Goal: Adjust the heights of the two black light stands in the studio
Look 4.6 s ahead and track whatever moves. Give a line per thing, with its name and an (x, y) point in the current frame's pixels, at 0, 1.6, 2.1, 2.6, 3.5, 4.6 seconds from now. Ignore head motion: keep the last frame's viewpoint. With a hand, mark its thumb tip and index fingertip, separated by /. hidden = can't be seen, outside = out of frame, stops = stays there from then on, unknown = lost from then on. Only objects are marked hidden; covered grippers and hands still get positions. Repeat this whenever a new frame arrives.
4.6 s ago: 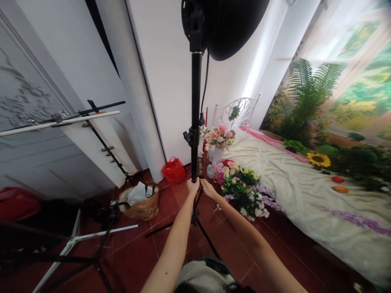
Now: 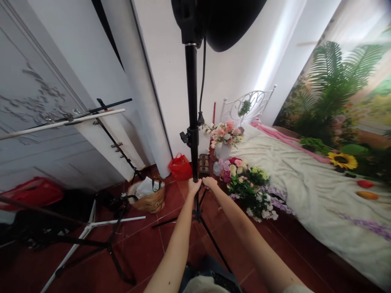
black light stand with dome reflector lamp: (194, 137) (211, 215) stops

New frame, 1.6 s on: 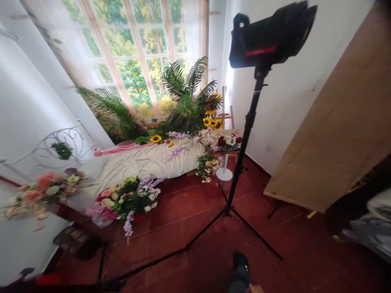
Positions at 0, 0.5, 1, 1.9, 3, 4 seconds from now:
black light stand with red-striped LED light: (249, 122) (249, 122) (247, 119) (250, 117) (247, 151) (248, 151)

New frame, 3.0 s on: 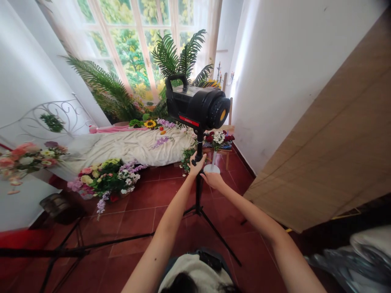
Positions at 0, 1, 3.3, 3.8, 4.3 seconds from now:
black light stand with red-striped LED light: (199, 158) (199, 158) (188, 167) hidden hidden
right hand: (201, 175)/(206, 176) (206, 171)/(203, 180) (180, 195)/(185, 192) (44, 228)/(48, 232) outside

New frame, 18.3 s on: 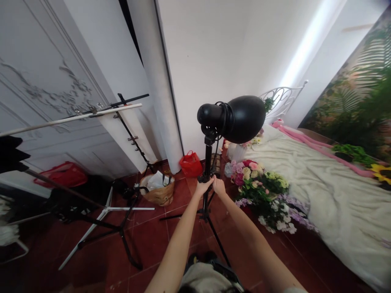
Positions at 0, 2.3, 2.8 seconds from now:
black light stand with dome reflector lamp: (206, 174) (244, 238) hidden
left hand: (214, 180)/(211, 179) outside unknown

